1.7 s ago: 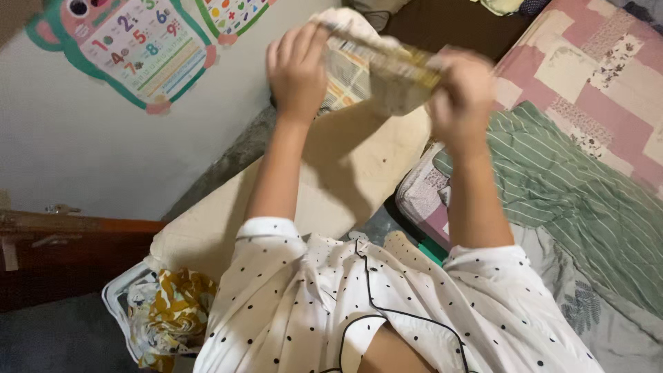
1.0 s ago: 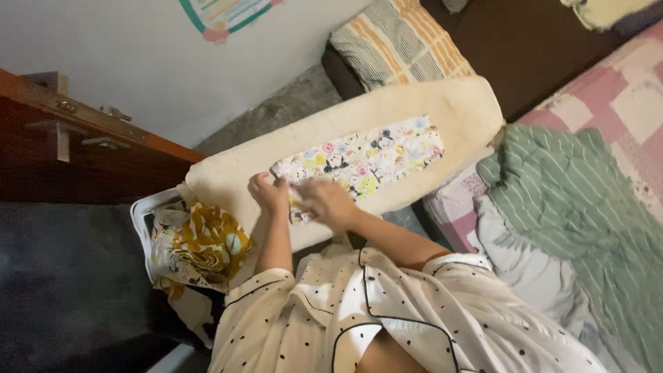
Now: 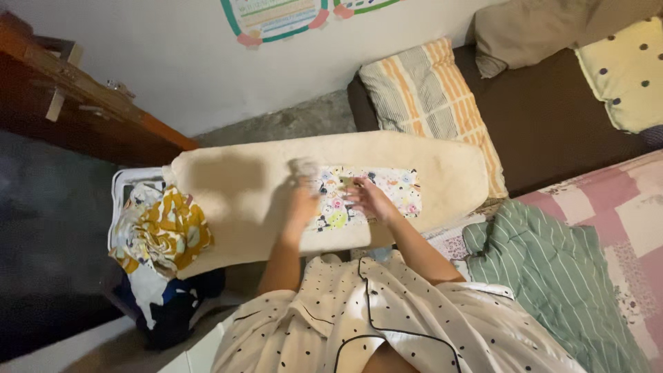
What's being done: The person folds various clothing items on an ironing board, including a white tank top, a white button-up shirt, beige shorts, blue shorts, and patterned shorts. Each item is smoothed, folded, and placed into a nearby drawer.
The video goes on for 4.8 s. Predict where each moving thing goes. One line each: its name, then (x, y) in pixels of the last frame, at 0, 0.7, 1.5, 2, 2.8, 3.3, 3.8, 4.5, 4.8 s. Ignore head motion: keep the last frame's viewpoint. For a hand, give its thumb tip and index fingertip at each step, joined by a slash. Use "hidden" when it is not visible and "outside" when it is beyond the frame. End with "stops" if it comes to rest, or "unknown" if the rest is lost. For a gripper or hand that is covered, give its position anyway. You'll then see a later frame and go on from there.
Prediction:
white cartoon-print pants: (363, 197) (365, 197) (346, 186) (364, 182) (337, 201) outside outside outside outside
left hand: (319, 196)/(311, 177) (341, 198)/(330, 194) (305, 186)/(304, 178) (356, 211)/(350, 187) (334, 197)/(335, 193) outside/(112, 364) outside outside outside
right hand: (365, 183)/(353, 184) (393, 196)/(406, 184) (393, 189)/(383, 184) (359, 198)/(354, 189) (345, 187)/(341, 184) outside/(116, 358) outside outside outside

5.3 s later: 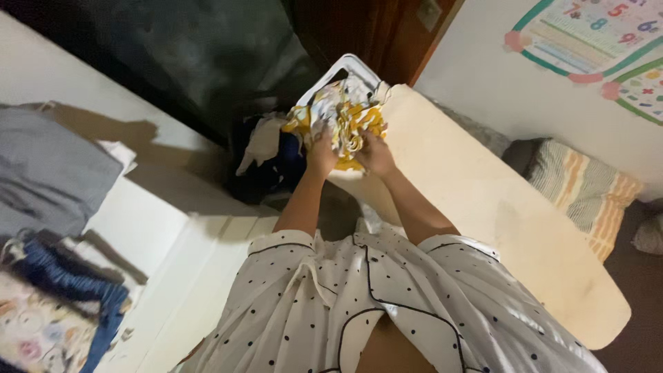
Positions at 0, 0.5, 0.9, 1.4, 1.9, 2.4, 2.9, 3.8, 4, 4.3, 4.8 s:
mustard floral pants: (354, 133) (358, 139) (466, 160) (611, 238) (541, 245) (560, 264) outside outside outside outside outside
white cartoon-print shirt: (329, 109) (327, 111) (343, 115) (381, 138) (382, 122) stops
left hand: (337, 149)/(325, 123) (323, 149)/(326, 130) (331, 157)/(328, 139) (345, 115)/(336, 114) (491, 177)/(497, 167) (630, 264)/outside outside outside outside outside outside
right hand: (355, 154)/(362, 129) (386, 127)/(387, 120) (631, 180)/(634, 154) outside (611, 232)/(640, 227) (630, 275)/outside outside outside outside outside outside

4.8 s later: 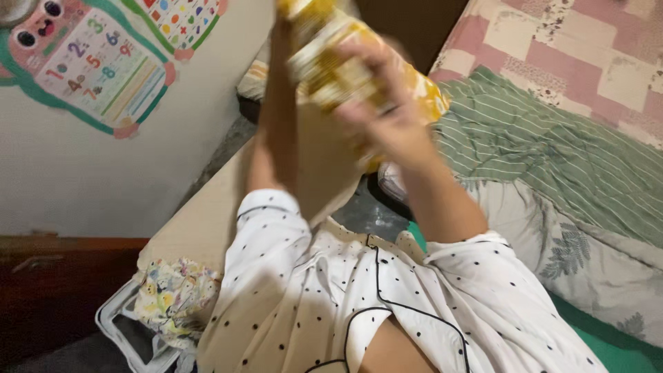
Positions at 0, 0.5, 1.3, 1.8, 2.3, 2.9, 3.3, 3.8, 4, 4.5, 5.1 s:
mustard floral pants: (357, 78) (295, 156) (268, 201) (276, 211) (254, 235) (258, 239) (270, 214) (273, 225) (279, 219) (289, 212) (190, 364)
left hand: (299, 23)/(307, 14) (167, 257)/(200, 235) (210, 290)/(199, 314) (224, 310)/(225, 312) (246, 230)/(263, 219) (286, 234)/(263, 226) (301, 196)/(292, 187) (244, 254)/(245, 241) (250, 249)/(238, 240) (269, 244)/(263, 244) outside
right hand: (347, 115)/(352, 63) (220, 277)/(199, 258) (343, 155)/(346, 161) (363, 146)/(363, 141) (302, 220)/(287, 210) (311, 196)/(316, 176) (316, 160)/(311, 156) (269, 250)/(256, 227) (296, 213)/(297, 191) (297, 206)/(290, 205) outside

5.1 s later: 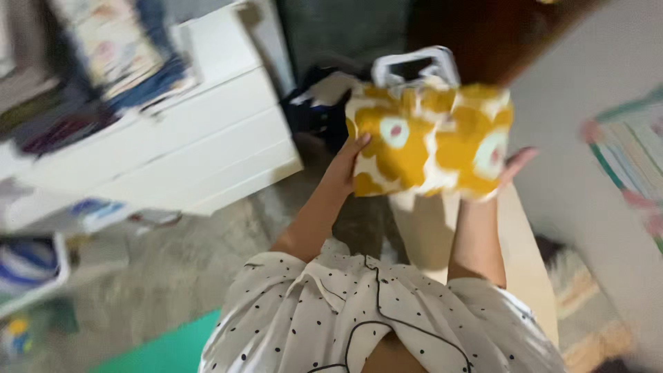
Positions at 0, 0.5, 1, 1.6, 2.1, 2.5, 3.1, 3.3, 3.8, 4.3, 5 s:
mustard floral pants: (427, 141) (271, 103) (132, 10) (135, 11) (118, 3) (118, 3) (118, 3) (118, 3) (118, 3) (118, 3) hidden
white cartoon-print shirt: (420, 83) (420, 83) (420, 83) (420, 83) (420, 83) (420, 83) (420, 83) (420, 83) (390, 101) (477, 165) (462, 214)
left hand: (368, 138)/(376, 128) (180, 188)/(197, 179) outside (29, 24)/(13, 4) (39, 21)/outside (59, 41)/(39, 14) (276, 72)/(276, 41) (325, 128)/(335, 106) (349, 130)/(356, 106) (439, 92)/(439, 93) (418, 179)/(429, 164)
right hand: (504, 151)/(480, 120) (236, 91)/(232, 77) outside (131, 9)/(130, 3) outside (62, 28)/outside (319, 103)/(337, 86) (366, 153)/(381, 142) (394, 145)/(397, 141) (556, 253)/(557, 247) (463, 282)/(482, 301)

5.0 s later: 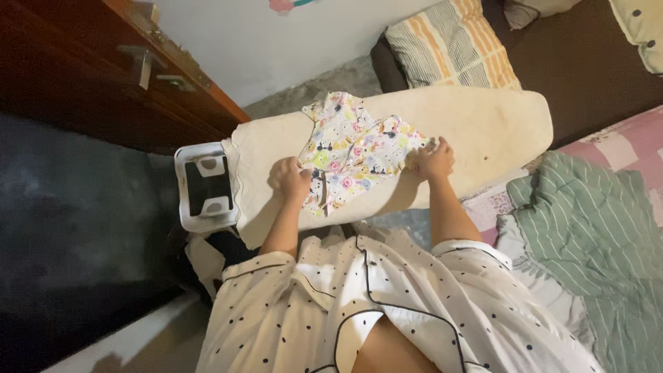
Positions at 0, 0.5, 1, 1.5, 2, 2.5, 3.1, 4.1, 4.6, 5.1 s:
white cartoon-print shirt: (352, 153) (350, 158) (354, 115) (342, 151) (346, 142) (345, 152) (347, 161) (337, 166) (343, 169) (365, 154)
left hand: (309, 172)/(294, 159) (333, 189)/(336, 182) (290, 146)/(296, 140) (296, 178)/(294, 173) (295, 158)/(290, 155) (294, 172)/(286, 170) (292, 164)/(296, 157) (364, 186)/(366, 167) (297, 181)/(282, 182) (366, 165)/(360, 160)
right hand: (420, 146)/(442, 132) (415, 136)/(412, 138) (431, 121)/(424, 120) (402, 187)/(396, 178) (404, 147)/(404, 150) (398, 161)/(407, 158) (388, 135)/(387, 128) (374, 176)/(378, 156) (364, 178)/(369, 161) (393, 147)/(378, 143)

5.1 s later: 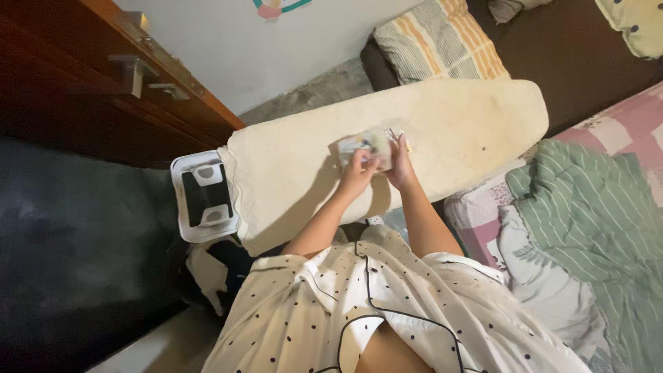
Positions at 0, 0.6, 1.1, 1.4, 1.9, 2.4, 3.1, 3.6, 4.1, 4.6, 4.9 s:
white cartoon-print shirt: (369, 150) (372, 165) (313, 195) outside outside outside outside outside hidden hidden hidden
small beige cloth item: hidden hidden hidden hidden hidden hidden hidden (254, 362) (254, 362) (276, 330) (279, 365)
left hand: (370, 162)/(364, 157) (358, 172)/(343, 157) (304, 206)/(298, 193) (233, 363)/(215, 349) outside outside outside (288, 363)/(272, 356) (304, 331)/(292, 321) (319, 333)/(308, 323) (316, 334)/(305, 326)
right hand: (396, 141)/(380, 139) (380, 159)/(393, 154) (330, 162)/(329, 157) (228, 308)/(224, 329) outside outside outside (325, 312)/(315, 308) (323, 297)/(306, 289) (301, 291)/(281, 285) (325, 318)/(308, 316)

